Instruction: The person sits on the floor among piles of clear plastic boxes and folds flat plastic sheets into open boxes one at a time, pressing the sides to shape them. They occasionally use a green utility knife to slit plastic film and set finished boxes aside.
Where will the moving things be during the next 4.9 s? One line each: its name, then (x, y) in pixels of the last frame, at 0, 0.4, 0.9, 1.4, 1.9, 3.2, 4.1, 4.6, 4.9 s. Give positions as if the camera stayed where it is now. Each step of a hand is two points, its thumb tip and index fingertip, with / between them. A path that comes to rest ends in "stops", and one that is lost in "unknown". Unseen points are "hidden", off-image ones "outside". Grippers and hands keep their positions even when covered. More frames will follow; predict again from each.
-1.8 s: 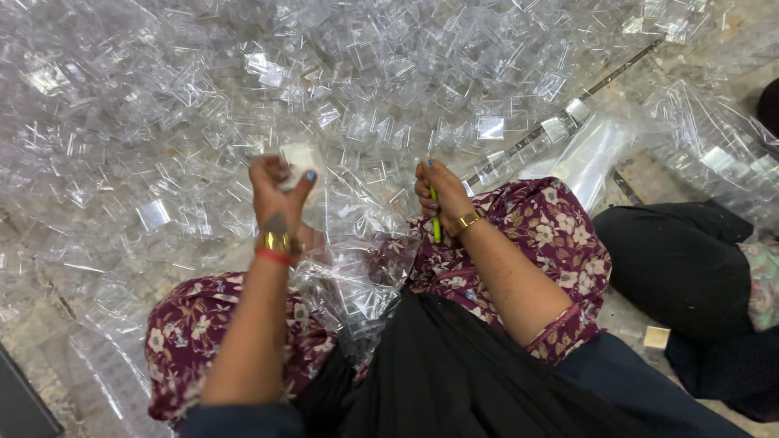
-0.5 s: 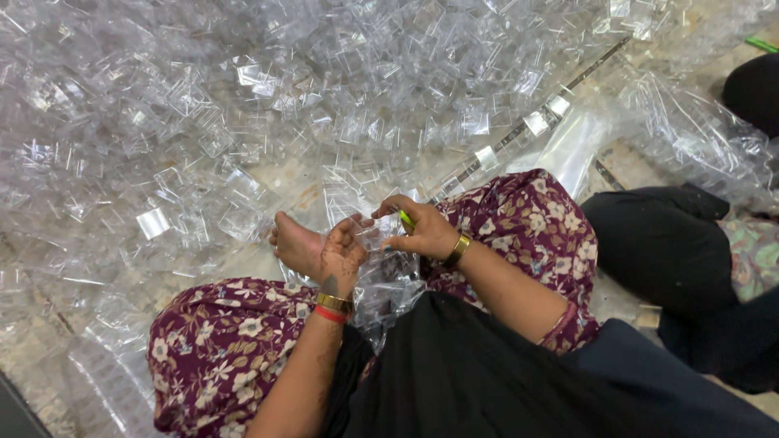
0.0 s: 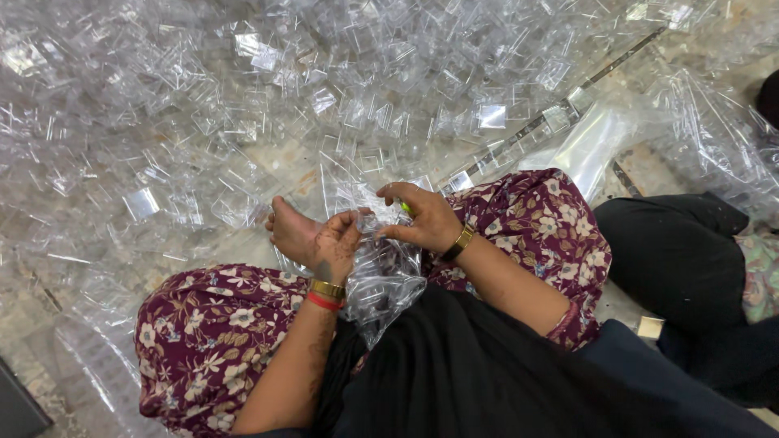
green utility knife: (405, 208) (404, 220) (403, 220) (408, 213) (412, 209) (428, 210) (432, 204) (433, 195) (424, 202)
small clear plastic box: (376, 217) (368, 221) (368, 215) (373, 222) (375, 221) (389, 231) (396, 229) (410, 240) (394, 229)
left hand: (344, 225)/(331, 206) (342, 216)/(335, 200) (353, 207)/(356, 191) (385, 231)/(351, 189) (346, 221)/(342, 193) (373, 222)/(388, 215) (375, 226)/(389, 220) (399, 248)/(427, 237) (399, 233)/(399, 222)
right hand: (381, 235)/(383, 196) (377, 244)/(383, 209) (379, 238)/(387, 206) (380, 229)/(393, 198) (388, 233)/(381, 193) (394, 226)/(413, 207) (402, 217)/(415, 200) (425, 204)/(408, 202) (403, 213)/(405, 201)

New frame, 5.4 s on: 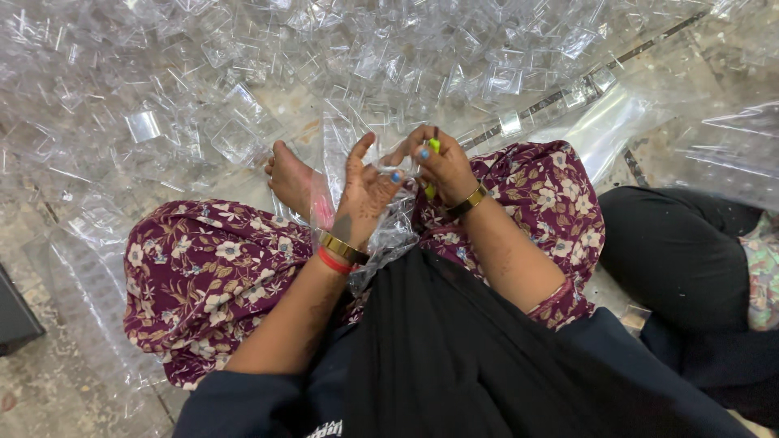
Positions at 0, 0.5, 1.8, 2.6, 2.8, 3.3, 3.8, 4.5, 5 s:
green utility knife: (432, 161) (434, 173) (403, 166) (406, 178) (405, 175) (407, 180) (412, 181) (406, 172) (402, 186)
small clear plastic box: (392, 170) (360, 161) (372, 179) (373, 183) (370, 183) (369, 186) (363, 164) (374, 194) (367, 195)
left hand: (399, 177)/(367, 134) (367, 165)/(337, 136) (339, 160)/(367, 152) (341, 161)/(364, 156) (344, 164)/(364, 154) (343, 167)/(364, 156) (324, 142)/(330, 132) (339, 154)/(299, 149) (329, 154)/(302, 147)
right hand: (417, 152)/(410, 153) (434, 124)/(413, 130) (396, 203)/(390, 164) (393, 212)/(409, 182) (394, 213)/(409, 180) (391, 213)/(408, 178) (388, 187)/(415, 181) (408, 214)/(401, 173) (389, 217)/(403, 186)

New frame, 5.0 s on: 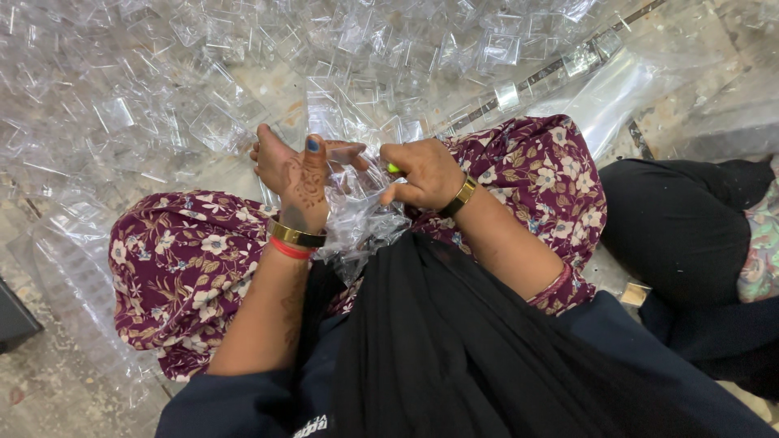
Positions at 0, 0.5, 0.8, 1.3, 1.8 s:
green utility knife: (393, 168) (409, 157) (405, 167) (406, 159) (398, 148)
small clear plastic box: (357, 179) (351, 156) (362, 156) (342, 141) (357, 150)
left hand: (312, 137)/(286, 130) (313, 140)/(314, 117) (363, 157)/(332, 116) (353, 144)/(320, 118) (370, 163)/(325, 110)
right hand: (381, 201)/(395, 167) (386, 173)/(407, 159) (381, 167)/(384, 148) (388, 154)/(378, 131) (376, 180)/(386, 140)

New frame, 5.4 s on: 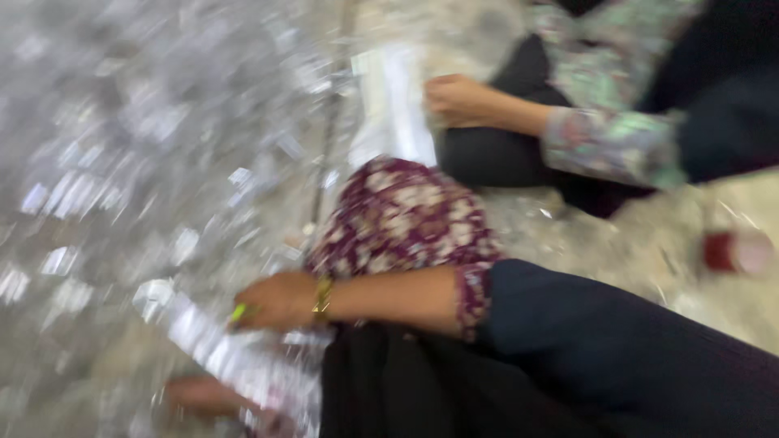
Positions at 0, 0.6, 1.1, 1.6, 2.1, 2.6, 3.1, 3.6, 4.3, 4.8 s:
green utility knife: (239, 313) (263, 250) (304, 155) (326, 200) (300, 381) (309, 395) (315, 405) (315, 401) (313, 398) (302, 428)
small clear plastic box: hidden hidden hidden hidden (270, 373) (271, 421) (250, 418) (246, 418) (256, 422) (246, 428)
clear plastic film bag: (250, 365) outside outside stops
left hand: (116, 394)/(59, 418) (150, 388)/(98, 419) (161, 386)/(97, 410) (168, 384)/(118, 394) (292, 388)/(256, 323) outside/(242, 362) outside/(242, 356) outside/(231, 362) outside/(236, 358) outside/(213, 363)
right hand: (238, 332)/(251, 317) (255, 262)/(263, 250) (277, 177)/(284, 162) (302, 210)/(284, 190) (277, 389)/(239, 380) (280, 408)/(263, 410) (294, 404)/(262, 429) (288, 400)/(263, 419) (286, 403)/(273, 420) (281, 428)/outside

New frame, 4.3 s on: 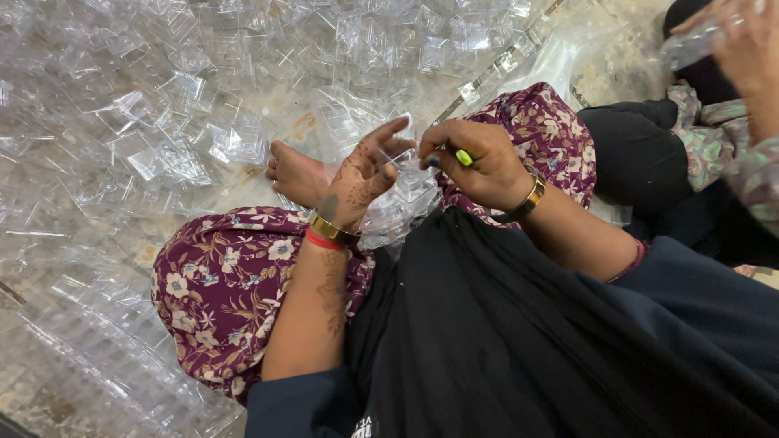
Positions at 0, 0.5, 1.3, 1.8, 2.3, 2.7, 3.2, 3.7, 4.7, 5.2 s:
green utility knife: (464, 157) (444, 170) (472, 165) (462, 119) (426, 148) (423, 147) hidden hidden (429, 151) (446, 140)
small clear plastic box: (402, 156) (393, 155) (387, 183) (371, 162) (378, 164) (384, 170) (370, 162) (371, 149) (386, 164) (384, 154)
left hand: (391, 174)/(400, 118) (382, 156)/(382, 110) (349, 129)/(416, 144) (316, 122)/(350, 130) (296, 118)/(340, 129) (335, 124)/(330, 133) (330, 117)/(309, 137) (383, 149)/(353, 124) (359, 132)/(372, 135) (343, 126)/(359, 128)
right hand: (434, 155)/(425, 153) (417, 171)/(400, 155) (435, 174)/(428, 168) (441, 130)/(437, 114) (410, 190)/(413, 138) (409, 206)/(423, 142) (397, 185)/(419, 174) (406, 161)/(416, 188) (409, 205)/(429, 147) (408, 180)/(434, 168)

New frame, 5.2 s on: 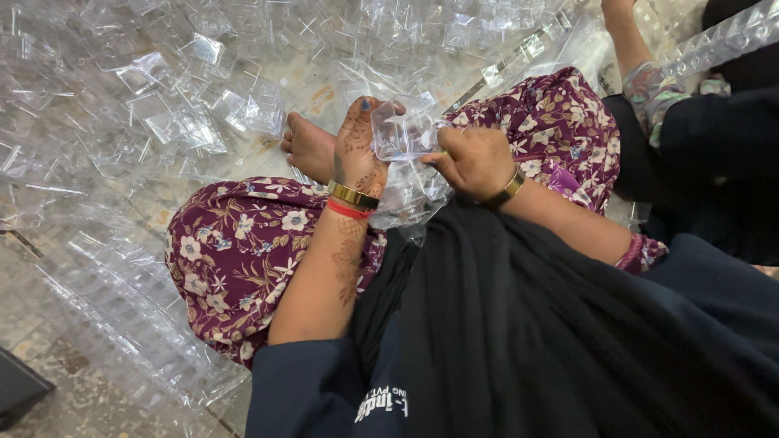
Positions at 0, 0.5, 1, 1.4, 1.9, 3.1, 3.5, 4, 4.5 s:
green utility knife: (467, 119) (489, 106) (478, 123) (483, 137) (498, 128) (466, 128) (471, 131) (444, 116) (427, 106)
small clear plastic box: (402, 131) (401, 114) (424, 123) (427, 132) (430, 123) (424, 127) (419, 125) (212, 116) hidden
clear plastic film bag: (411, 185) (421, 170) (419, 174) (411, 182) (406, 178) (420, 173) (415, 175) (405, 151) (395, 160)
left hand: (362, 99)/(378, 103) (417, 131)/(392, 76) (439, 147)/(413, 89) (431, 157)/(424, 96) (422, 160)/(430, 106) (416, 152)/(400, 98) (432, 155)/(404, 98) (241, 106)/(191, 102) (275, 102)/(232, 100)
right hand: (424, 160)/(451, 149) (459, 110)/(466, 94) (450, 122)/(445, 109) (456, 136)/(444, 119) (467, 113)/(467, 95) (441, 151)/(468, 129) (450, 133)/(467, 138) (431, 86)/(442, 103) (421, 111)/(425, 107)

